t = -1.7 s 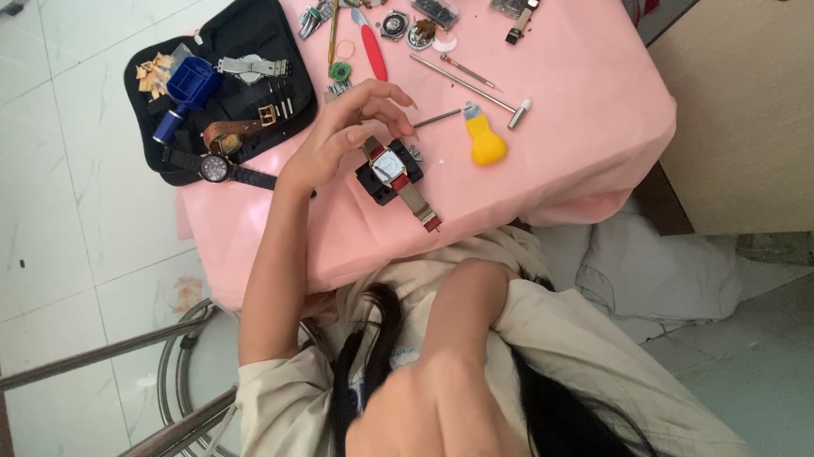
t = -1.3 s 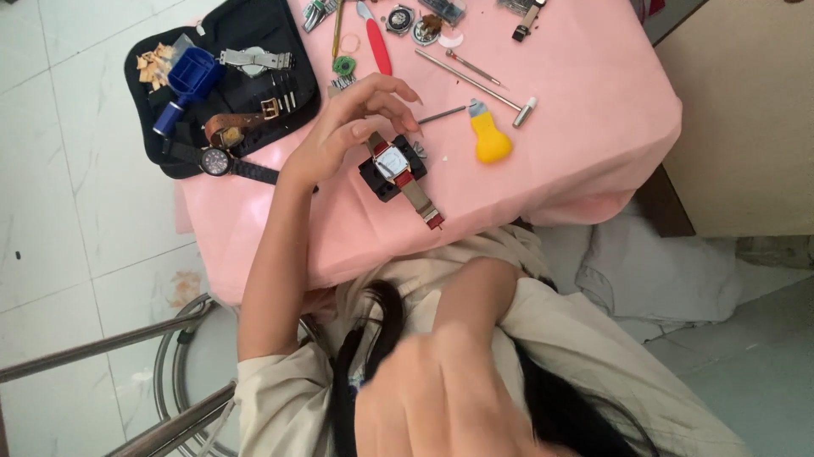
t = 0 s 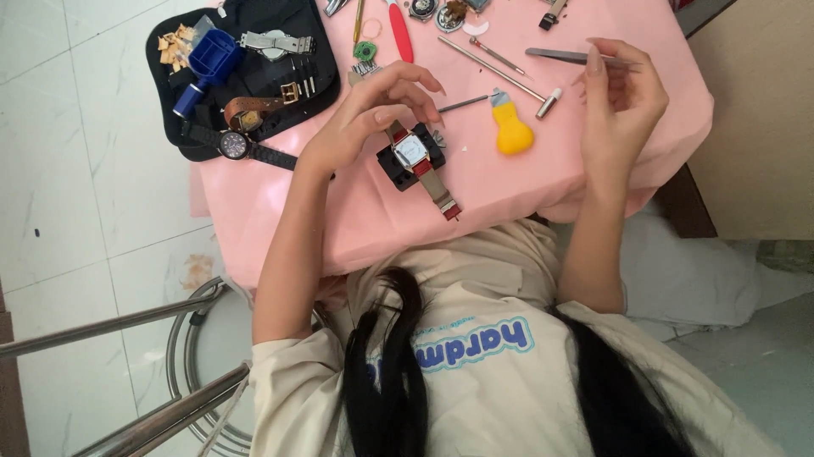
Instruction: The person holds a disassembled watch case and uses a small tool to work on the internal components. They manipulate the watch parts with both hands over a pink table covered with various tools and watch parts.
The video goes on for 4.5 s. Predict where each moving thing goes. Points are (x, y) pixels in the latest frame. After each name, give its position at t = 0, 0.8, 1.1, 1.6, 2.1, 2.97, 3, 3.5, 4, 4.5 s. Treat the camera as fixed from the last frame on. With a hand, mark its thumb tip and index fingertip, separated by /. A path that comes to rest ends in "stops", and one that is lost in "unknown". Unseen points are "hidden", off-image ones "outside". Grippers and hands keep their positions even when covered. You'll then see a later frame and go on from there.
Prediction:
grey metal tweezers: (579, 58) (569, 78) stops
left hand: (399, 110)/(435, 93) (394, 107)/(432, 85) (392, 106)/(414, 37) (395, 103)/(422, 35) (400, 106)/(431, 45) (399, 107)/(430, 50) (400, 106)/(430, 50) (395, 109)/(433, 53) (400, 110)/(436, 58) (395, 112)/(444, 76)
right hand: (596, 50)/(593, 46) (599, 50)/(638, 23) (468, 100)/(468, 73) (402, 145)/(398, 114) (398, 151)/(386, 130) (394, 146)/(386, 138) (396, 144)/(386, 139) (400, 136)/(391, 133) (394, 143)/(399, 147) (393, 141)/(392, 142)

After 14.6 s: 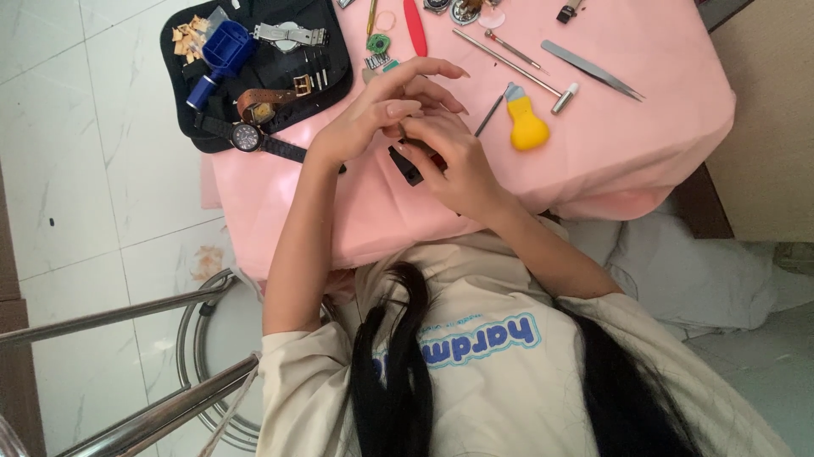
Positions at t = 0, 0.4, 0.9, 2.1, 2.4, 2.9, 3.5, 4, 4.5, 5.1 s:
left hand: (411, 105)/(460, 76) (406, 111)/(463, 79) (408, 106)/(462, 80) (409, 105)/(461, 81) (411, 111)/(462, 83) (412, 108)/(462, 83) (419, 115)/(463, 85) (418, 115)/(463, 85) (415, 106)/(461, 83) (424, 118)/(464, 87)

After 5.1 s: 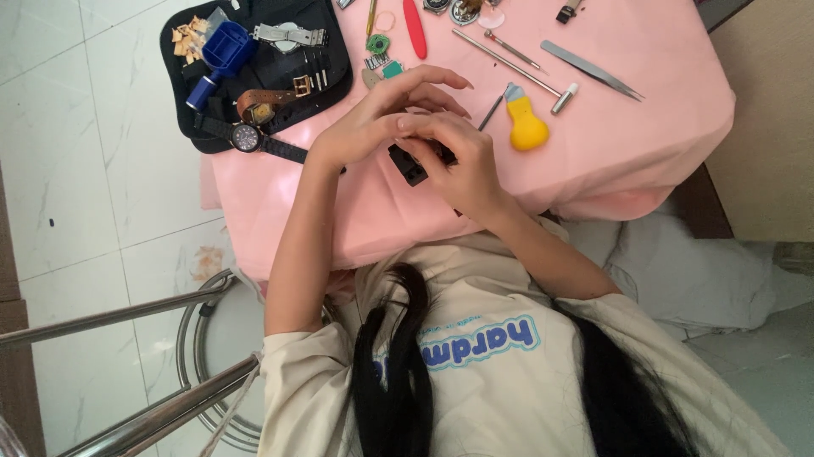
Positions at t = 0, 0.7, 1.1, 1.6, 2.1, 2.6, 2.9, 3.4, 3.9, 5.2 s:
right hand: (408, 135)/(403, 128) (409, 136)/(399, 127) (408, 135)/(411, 134) (407, 136)/(402, 126) (406, 135)/(411, 135) (401, 136)/(414, 140) (407, 135)/(400, 123) (404, 137)/(403, 125) stops

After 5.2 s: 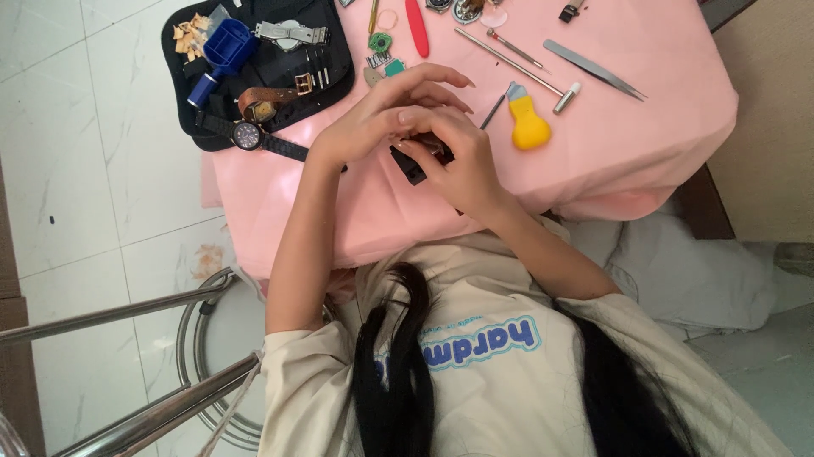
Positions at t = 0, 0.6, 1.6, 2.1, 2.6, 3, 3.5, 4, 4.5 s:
left hand: (416, 114)/(464, 84) (421, 111)/(465, 86) (422, 116)/(465, 87) (422, 112)/(464, 86) (421, 112)/(464, 85) (423, 112)/(464, 86) (415, 111)/(459, 78) (406, 103)/(447, 69) (417, 108)/(454, 78)
right hand: (407, 137)/(406, 128) (407, 136)/(411, 134) (406, 136)/(406, 127) (409, 135)/(406, 129) (407, 138)/(407, 123) (407, 138)/(401, 123) (406, 144)/(400, 131) (412, 135)/(409, 116) (404, 148)/(391, 135)

